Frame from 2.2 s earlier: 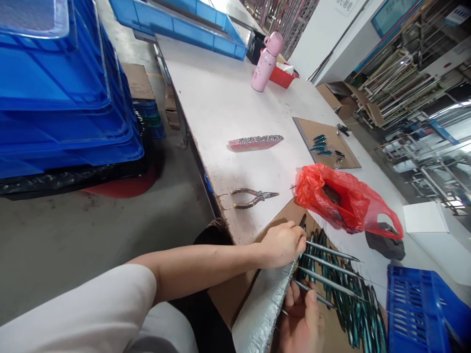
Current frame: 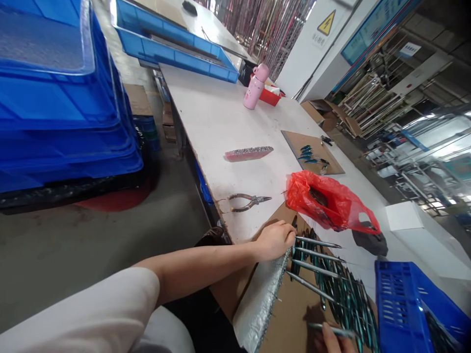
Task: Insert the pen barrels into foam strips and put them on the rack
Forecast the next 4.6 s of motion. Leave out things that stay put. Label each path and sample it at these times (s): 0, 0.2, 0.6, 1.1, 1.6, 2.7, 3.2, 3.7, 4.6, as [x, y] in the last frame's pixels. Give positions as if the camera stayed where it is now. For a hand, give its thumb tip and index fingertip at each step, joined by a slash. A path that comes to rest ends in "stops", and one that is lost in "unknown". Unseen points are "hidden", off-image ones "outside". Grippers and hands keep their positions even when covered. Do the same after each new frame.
teal metallic pen barrel: [333, 329] [317, 321] [308, 301] [307, 299] [307, 301] [307, 299] [307, 300] [314, 305] [314, 307]
right hand: [324, 321]/[324, 321] [314, 323]/[312, 312] [308, 299]/[303, 294] [305, 299]/[300, 293] [305, 299]/[298, 291] [305, 299]/[299, 293] [305, 299]/[299, 294] [301, 297]/[304, 293] [296, 297]/[298, 292]

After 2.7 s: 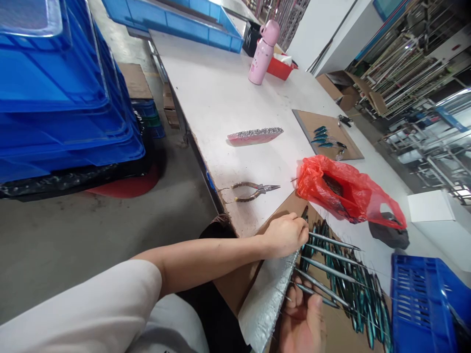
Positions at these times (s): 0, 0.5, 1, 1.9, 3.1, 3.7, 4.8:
teal metallic pen barrel: [316, 295] [317, 296] [326, 304] [325, 306] [323, 305] [323, 302] [319, 295]
right hand: [315, 295]/[308, 287] [315, 296]/[308, 288] [311, 296]/[313, 289] [306, 295]/[308, 288] [315, 277]/[317, 267] [309, 300]/[310, 286] [307, 300]/[307, 288]

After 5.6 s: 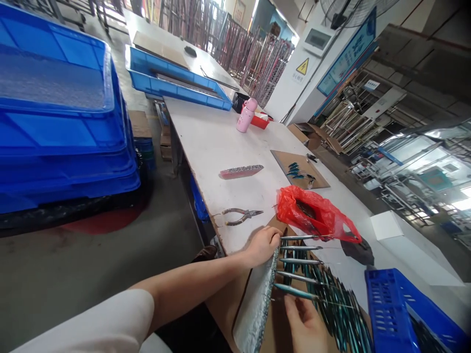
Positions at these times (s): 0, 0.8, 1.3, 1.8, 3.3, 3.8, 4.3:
foil-covered foam strip: [257, 299] [256, 297] [257, 300] [259, 306] stops
teal metallic pen barrel: [297, 291] [297, 293] [298, 294] [301, 297] stops
teal metallic pen barrel: hidden hidden hidden [308, 330] [298, 327] stops

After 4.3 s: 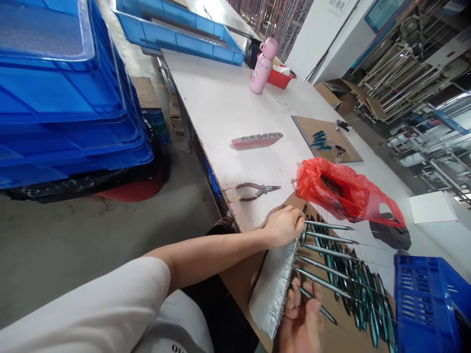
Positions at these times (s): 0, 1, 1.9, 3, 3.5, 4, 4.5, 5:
teal metallic pen barrel: [324, 282] [324, 283] [324, 284] [318, 287] [321, 273] [323, 277] stops
teal metallic pen barrel: [317, 304] [330, 313] [328, 304] hidden [323, 290] [326, 294] stops
left hand: [302, 218]/[305, 221] [302, 219]/[305, 221] [302, 219]/[305, 220] [294, 211]/[302, 212] [297, 214]/[303, 216] stops
right hand: [315, 295]/[315, 286] [313, 298]/[314, 288] [309, 285]/[316, 281] [321, 277]/[325, 267] unknown

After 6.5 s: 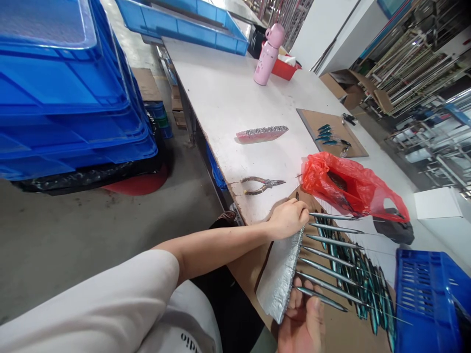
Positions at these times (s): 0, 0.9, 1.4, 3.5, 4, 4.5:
foil-covered foam strip: [280, 273] [280, 273] [280, 272] [277, 259] [277, 265] [280, 267]
teal metallic pen barrel: [328, 257] [328, 257] [328, 256] [315, 256] [323, 261] [326, 266]
teal metallic pen barrel: [329, 272] [328, 271] [328, 272] [314, 271] [323, 276] [327, 281]
teal metallic pen barrel: [330, 287] [329, 287] [330, 288] [314, 290] [324, 294] [327, 299]
teal metallic pen barrel: [322, 298] [332, 309] [332, 309] hidden hidden hidden
left hand: [305, 211]/[309, 213] [305, 210]/[308, 214] [305, 211]/[309, 213] [296, 203]/[305, 204] [300, 206]/[307, 208] [303, 208]/[307, 211]

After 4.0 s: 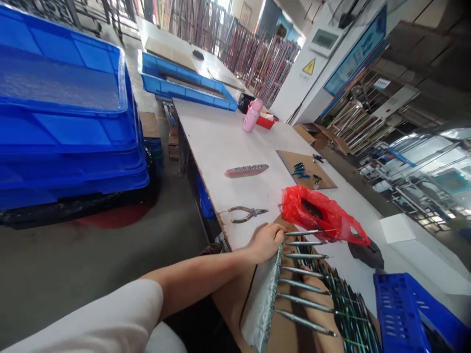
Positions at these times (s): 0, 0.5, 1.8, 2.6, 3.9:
teal metallic pen barrel: [304, 302] [308, 308] stops
teal metallic pen barrel: [306, 323] [309, 328] [310, 330] stops
teal metallic pen barrel: hidden hidden [301, 346] [302, 347] outside

